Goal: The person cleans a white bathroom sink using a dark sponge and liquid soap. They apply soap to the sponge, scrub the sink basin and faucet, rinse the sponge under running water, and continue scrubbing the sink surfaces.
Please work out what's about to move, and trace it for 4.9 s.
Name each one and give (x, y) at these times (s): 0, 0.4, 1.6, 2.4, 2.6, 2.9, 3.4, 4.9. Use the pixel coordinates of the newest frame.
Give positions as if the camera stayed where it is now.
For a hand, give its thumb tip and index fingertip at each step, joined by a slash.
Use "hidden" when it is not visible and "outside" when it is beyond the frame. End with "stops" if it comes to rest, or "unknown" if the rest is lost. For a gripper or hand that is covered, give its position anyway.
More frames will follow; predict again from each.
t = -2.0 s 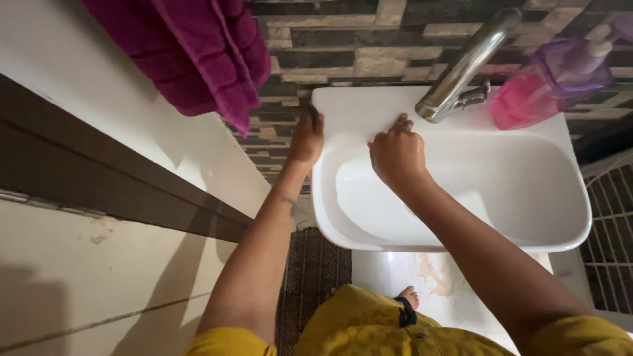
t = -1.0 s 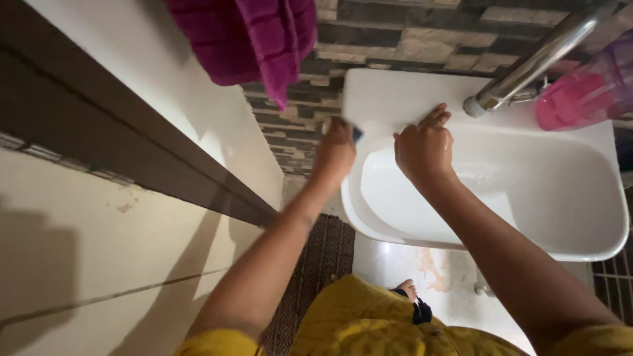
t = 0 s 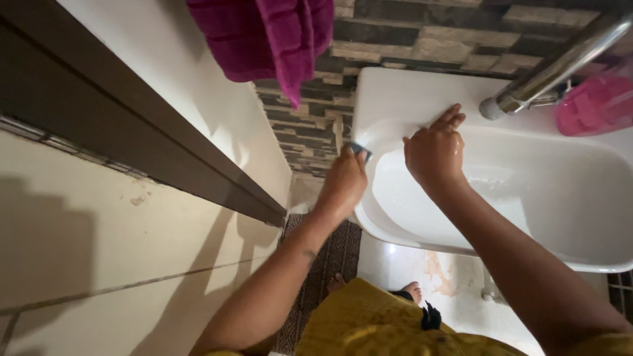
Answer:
dark scrub sponge: (360, 151) (372, 96) (358, 108) (363, 113) (351, 125) (356, 165) (366, 82) (401, 211)
left hand: (361, 147)/(358, 152) (370, 90)/(370, 102) (351, 97)/(354, 136) (363, 108)/(357, 126) (349, 118)/(350, 134) (360, 168)/(351, 168) (372, 77)/(366, 90) (397, 206)/(379, 216)
right hand: (411, 140)/(437, 134) (408, 142)/(429, 131) (410, 149)/(435, 139) (404, 152)/(427, 151) (404, 150)/(424, 140) (402, 146)/(420, 135) (408, 150)/(428, 148) (399, 198)/(388, 190)

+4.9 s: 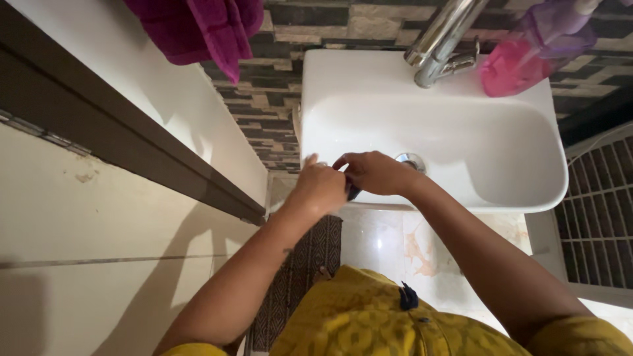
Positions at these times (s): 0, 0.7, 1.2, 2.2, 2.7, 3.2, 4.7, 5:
dark scrub sponge: (351, 189) (369, 202) (375, 182) (383, 152) (413, 146) (371, 154) (418, 113) (345, 101)
left hand: (347, 185)/(333, 196) (455, 113)/(459, 91) (483, 73)/(486, 74) (342, 123)/(342, 104) (325, 123)/(327, 96) (321, 123)/(312, 98) (303, 118)/(305, 99) (316, 106)/(308, 103)
right hand: (346, 176)/(338, 170) (384, 208)/(368, 202) (442, 212)/(447, 207) (382, 155)/(386, 153) (412, 163)/(412, 162) (373, 168)/(371, 143) (406, 138)/(398, 126) (337, 131)/(326, 124)

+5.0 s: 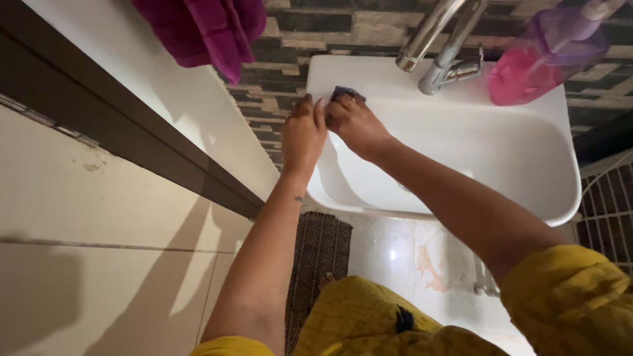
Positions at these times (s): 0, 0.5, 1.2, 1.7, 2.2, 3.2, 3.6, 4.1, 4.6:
dark scrub sponge: (347, 97) (318, 176) (322, 120) (323, 91) (393, 78) (385, 89) (385, 70) (321, 84) (414, 107)
left hand: (317, 101)/(310, 98) (290, 94)/(305, 100) (292, 99)/(307, 119) (298, 102)/(302, 106) (312, 108)/(300, 100) (323, 107)/(299, 87) (323, 102)/(300, 93) (327, 110)/(306, 92) (330, 111)/(309, 91)
right hand: (338, 127)/(328, 120) (325, 183)/(313, 176) (329, 117)/(329, 102) (315, 115)/(308, 106) (378, 99)/(382, 79) (386, 110)/(386, 84) (370, 93)/(383, 62) (325, 108)/(312, 76) (425, 122)/(415, 102)

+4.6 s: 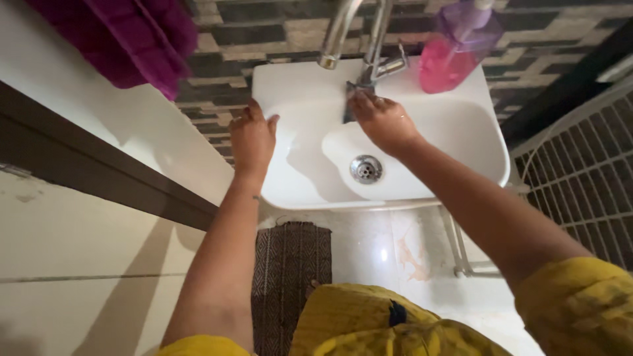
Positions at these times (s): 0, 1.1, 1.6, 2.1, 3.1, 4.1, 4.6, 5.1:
dark scrub sponge: (354, 101) (387, 112) (448, 159) (415, 154) (353, 145) (347, 186) (351, 181) (358, 171)
left hand: (276, 116)/(251, 100) (287, 136)/(271, 91) (294, 126)/(270, 91) (290, 109)/(272, 92) (284, 109)/(271, 88) stops
right hand: (366, 114)/(354, 97) (387, 132)/(383, 127) (456, 144)/(457, 144) (455, 138)/(457, 133) (360, 173)/(359, 157) (354, 182)/(358, 181) (357, 173)/(351, 174) (368, 163)/(368, 162)

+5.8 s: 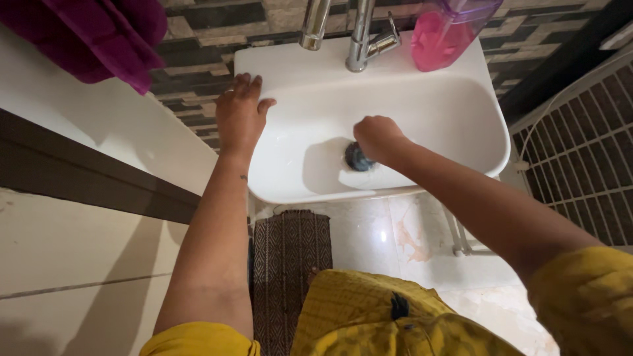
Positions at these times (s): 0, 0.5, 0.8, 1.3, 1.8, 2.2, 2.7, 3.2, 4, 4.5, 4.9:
dark scrub sponge: (358, 156) (352, 161) (356, 141) (336, 147) (354, 135) (383, 178) (301, 152) (378, 179) (297, 171) (364, 179) (431, 187)
left hand: (274, 101)/(258, 79) (273, 101)/(257, 79) (273, 101)/(257, 78) (273, 102)/(257, 79) (274, 102)/(259, 80) (275, 102)/(259, 80) (275, 100)/(258, 78) (276, 101)/(259, 79) (299, 171)/(292, 165) (364, 186)/(358, 189) (422, 187)/(433, 176)
right hand: (368, 145)/(368, 145) (358, 153)/(353, 150) (361, 136)/(360, 130) (343, 145)/(340, 140) (362, 122)/(361, 120) (378, 163)/(383, 161) (309, 164)/(311, 149) (368, 185)/(387, 173) (394, 115)/(397, 103) (450, 148)/(452, 146) (455, 144)/(455, 140)

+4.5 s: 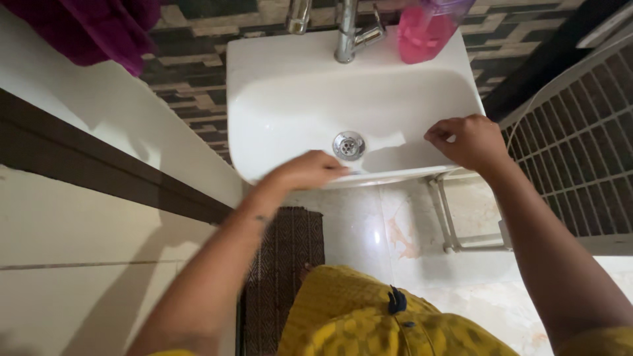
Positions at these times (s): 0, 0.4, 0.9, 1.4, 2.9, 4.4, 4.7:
dark scrub sponge: (346, 167) (409, 173) (363, 177) (434, 173) (286, 186) (264, 175) (327, 179)
left hand: (347, 175)/(342, 178) (400, 173)/(411, 162) (364, 178)/(366, 172) (434, 175)/(425, 171) (276, 190)/(284, 182) (266, 179)/(271, 175) (321, 180)/(318, 177)
right hand: (430, 136)/(432, 135) (434, 132)/(435, 129) (436, 129)/(436, 126) (445, 131)/(445, 129) (439, 141)/(436, 141) (445, 128)/(441, 137) (442, 126)/(439, 137)

